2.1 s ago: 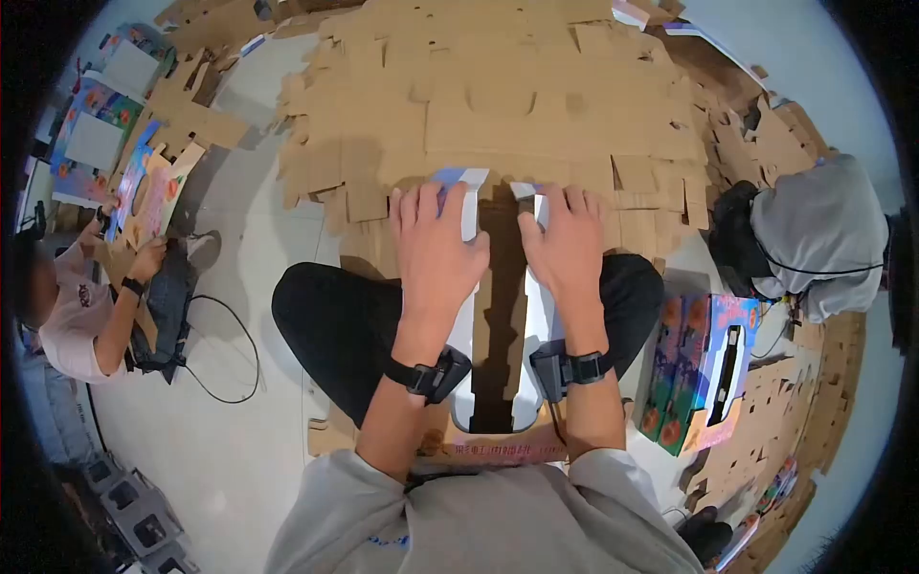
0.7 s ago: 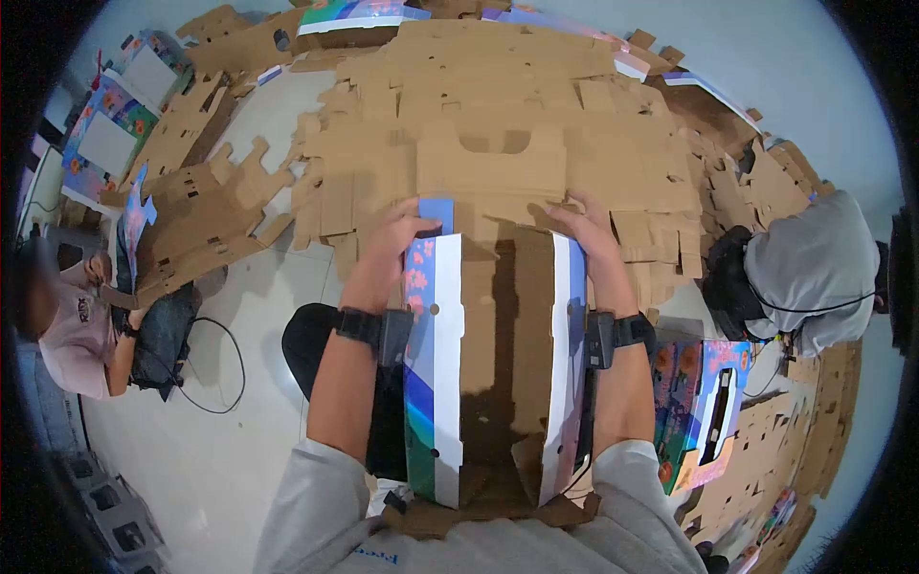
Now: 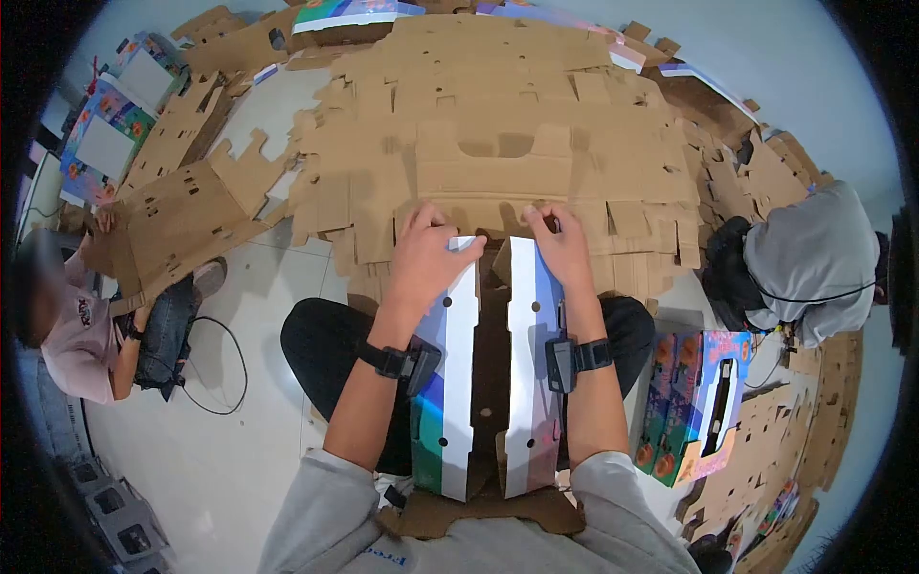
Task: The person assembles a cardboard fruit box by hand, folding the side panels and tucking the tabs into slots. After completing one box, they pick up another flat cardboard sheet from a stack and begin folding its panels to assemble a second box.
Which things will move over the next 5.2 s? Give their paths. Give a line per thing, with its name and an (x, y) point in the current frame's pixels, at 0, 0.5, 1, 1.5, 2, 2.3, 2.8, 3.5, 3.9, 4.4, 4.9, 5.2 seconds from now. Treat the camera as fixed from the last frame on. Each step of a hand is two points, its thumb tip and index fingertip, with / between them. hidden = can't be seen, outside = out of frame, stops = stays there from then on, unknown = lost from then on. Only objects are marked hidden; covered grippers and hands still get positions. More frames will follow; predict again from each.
colorful cardboard fruit box: (490, 352) (487, 355) (491, 354) (490, 351) (488, 356) (489, 357) (489, 363) (495, 364) stops
left hand: (477, 243)/(454, 242) (506, 264)/(486, 250) (511, 267)/(499, 250) (507, 250)/(477, 224) (483, 244)/(463, 250) (455, 261)/(404, 232) (402, 252)/(415, 236) (423, 294)/(441, 265) (446, 315)/(435, 268) (428, 326)/(417, 291) (416, 313)/(417, 292) (421, 304)/(425, 283)
right hand: (522, 219)/(536, 217) (542, 215)/(538, 209) (547, 222)/(549, 213) (540, 211)/(568, 196) (537, 231)/(561, 224) (543, 236)/(564, 227) (526, 261)/(561, 232) (578, 253)/(578, 245) (570, 253)/(578, 238) (582, 280)/(593, 265) (577, 291)/(589, 278) (575, 288)/(582, 259)

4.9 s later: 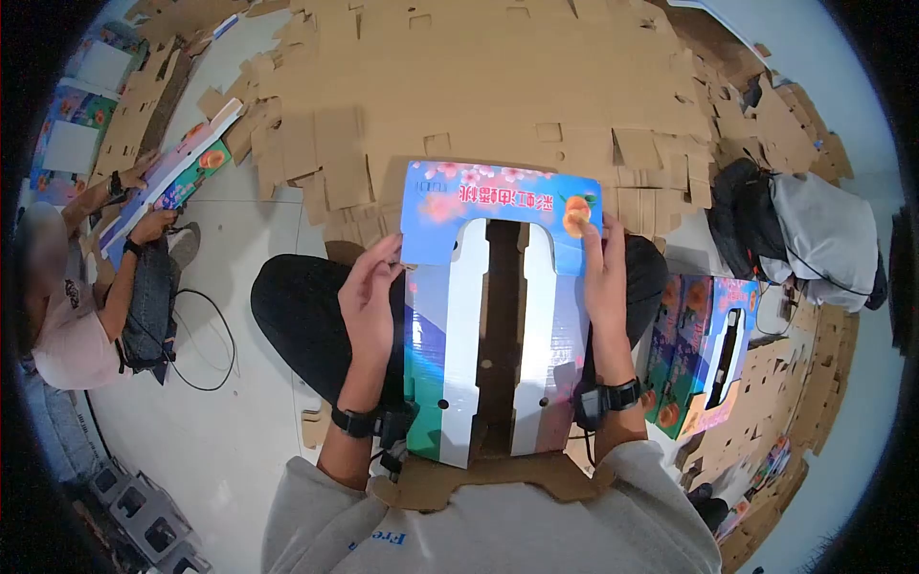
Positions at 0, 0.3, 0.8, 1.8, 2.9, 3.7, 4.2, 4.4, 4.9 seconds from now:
colorful cardboard fruit box: (498, 319) (498, 315) (499, 315) (503, 307) (504, 315) (493, 310) (481, 275) stops
left hand: (396, 261)/(396, 237) (402, 250)/(406, 224) (412, 256)/(421, 232) (401, 257)/(407, 239) (491, 281)/(479, 198) (449, 281)/(446, 200) (475, 239)/(467, 183) (466, 393)/(485, 336) (449, 423)/(466, 415)
right hand: (583, 229)/(596, 214) (584, 227)/(592, 194) (450, 269)/(428, 209) (437, 260)/(408, 230) (603, 239)/(611, 231) (532, 279)/(570, 199) (506, 223)/(558, 158) stops

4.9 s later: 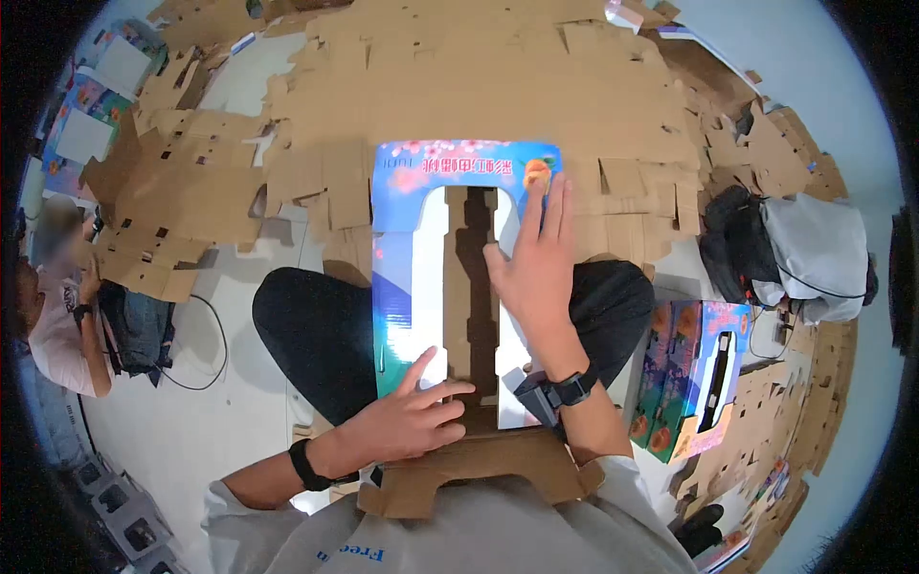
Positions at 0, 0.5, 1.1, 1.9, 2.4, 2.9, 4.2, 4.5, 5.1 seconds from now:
colorful cardboard fruit box: (468, 290) (471, 301) (470, 293) (467, 299) (469, 299) (463, 286) (462, 310) stops
left hand: (435, 435)/(452, 427) (467, 431)/(467, 413) (439, 279)/(411, 216) (341, 408)/(357, 386) (387, 409)/(376, 370) (383, 375)/(379, 351) (461, 400)/(452, 385) (446, 401)/(428, 396) (429, 333)/(425, 260)
right hand: (498, 246)/(547, 182) (503, 292)/(549, 225) (501, 289)/(545, 213) (605, 372)/(590, 359) (569, 389)/(585, 356) (557, 368)/(557, 344) (472, 381)/(474, 360) (473, 383)/(485, 380) (487, 338)/(528, 270)

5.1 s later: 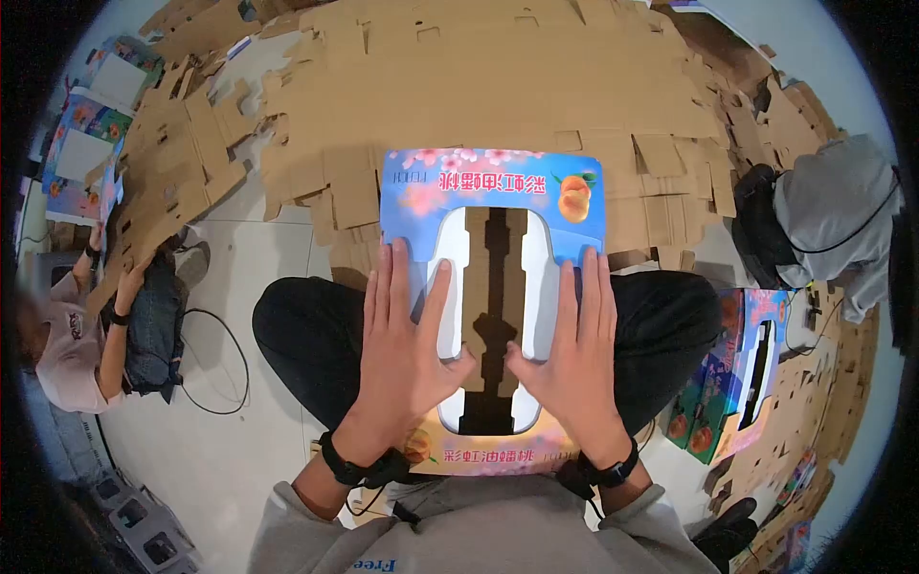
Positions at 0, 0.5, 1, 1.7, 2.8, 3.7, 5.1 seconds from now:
colorful cardboard fruit box: (492, 309) (493, 309) (493, 303) (494, 315) (680, 248) (760, 384) (772, 386)
die-cut cardboard box sheet: (480, 14) (480, 14) (480, 14) (480, 14) (480, 14) (480, 14) (539, 3)
left hand: (454, 344)/(445, 259) (452, 376)/(455, 295) (459, 349)/(451, 273) (400, 414)/(380, 362) (379, 382)/(422, 368) (463, 399)/(468, 391) (486, 91)/(495, 84)
right hand: (522, 347)/(569, 265) (526, 359)/(565, 275) (525, 344)/(571, 263) (546, 406)/(609, 347) (723, 370)/(795, 313) (779, 413)/(798, 390) (680, 366)/(705, 339)

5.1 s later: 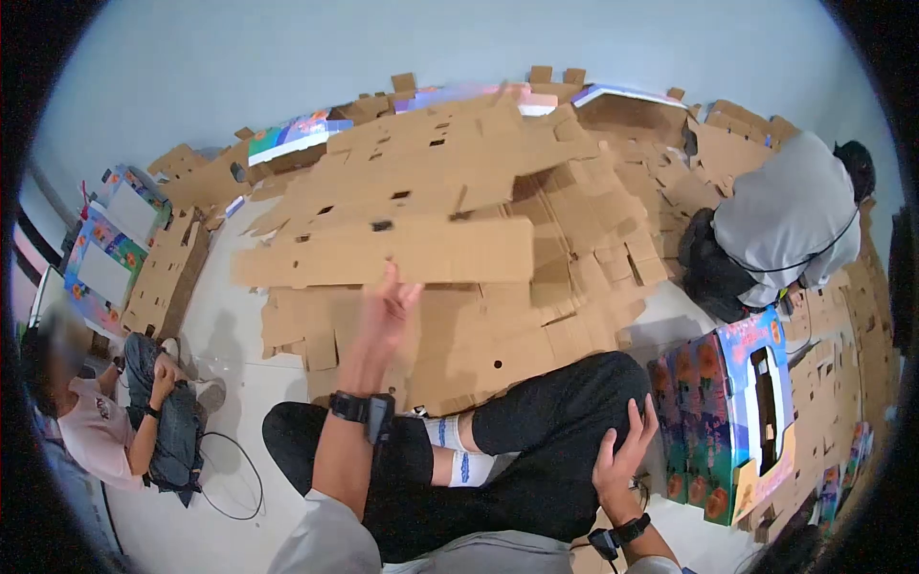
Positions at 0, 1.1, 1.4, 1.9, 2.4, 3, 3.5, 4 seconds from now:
die-cut cardboard box sheet: (409, 187) (309, 290) (313, 253) (250, 270) (297, 262) (395, 285) (383, 290) (429, 344)
left hand: (389, 262)/(400, 252) (332, 359)/(339, 357) (309, 318)/(319, 309) (252, 313)/(258, 291) (193, 273)/(215, 240) (286, 320)/(275, 290) (287, 322)/(270, 279) (322, 489)/(310, 454)
right hand: (616, 431)/(633, 400) (606, 472)/(630, 447) (608, 504)/(636, 480) (625, 474)/(650, 449) (637, 487)/(661, 468) (522, 341)/(533, 325) (518, 358)/(524, 339) (527, 489)/(546, 448)

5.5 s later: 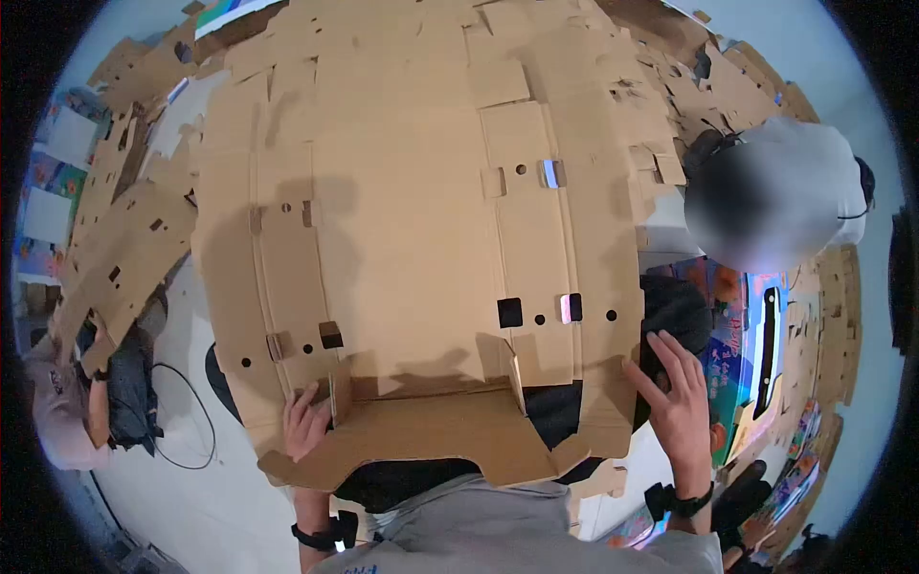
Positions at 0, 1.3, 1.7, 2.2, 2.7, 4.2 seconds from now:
die-cut cardboard box sheet: (416, 258) (351, 286) (380, 289) (383, 290) (383, 280) (389, 277)
left hand: (347, 425)/(332, 401) (271, 436)/(247, 404) (362, 467)/(372, 445) (353, 463)/(377, 436) (370, 447)/(293, 410) (323, 419)/(310, 393)
right hand: (646, 392)/(632, 366) (469, 374)/(510, 298) (476, 396)/(502, 321) (475, 399)/(503, 350) (531, 399)/(535, 360) (504, 368)/(508, 334)

